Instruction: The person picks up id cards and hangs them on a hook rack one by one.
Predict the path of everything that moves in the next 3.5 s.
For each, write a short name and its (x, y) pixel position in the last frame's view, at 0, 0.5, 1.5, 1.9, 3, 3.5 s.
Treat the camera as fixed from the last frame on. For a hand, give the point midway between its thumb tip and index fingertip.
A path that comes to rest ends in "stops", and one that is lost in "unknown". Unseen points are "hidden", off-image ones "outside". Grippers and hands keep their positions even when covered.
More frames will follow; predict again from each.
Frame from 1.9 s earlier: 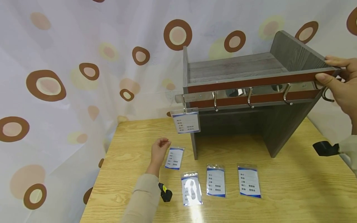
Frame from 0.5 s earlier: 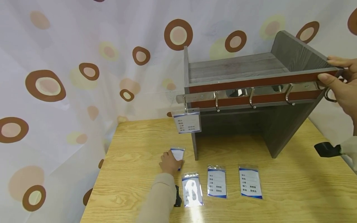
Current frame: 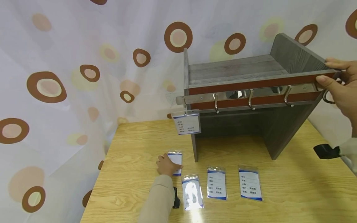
blue and white ID card in clear sleeve: (175, 163) (173, 165) (173, 166) (177, 169) (192, 165) (200, 154)
left hand: (179, 158) (173, 157) (171, 152) (175, 154) (190, 145) (197, 134)

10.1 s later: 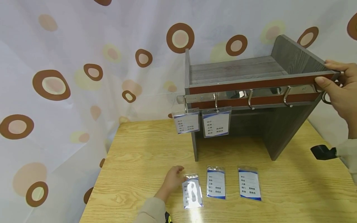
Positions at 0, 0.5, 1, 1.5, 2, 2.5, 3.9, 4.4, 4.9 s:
blue and white ID card in clear sleeve: (192, 191) (192, 192) (193, 192) (193, 192) (190, 188) (184, 183) (198, 175) (210, 169) (221, 159)
left hand: (190, 171) (191, 175) (193, 178) (193, 178) (188, 176) (181, 169) (196, 156) (207, 150) (218, 140)

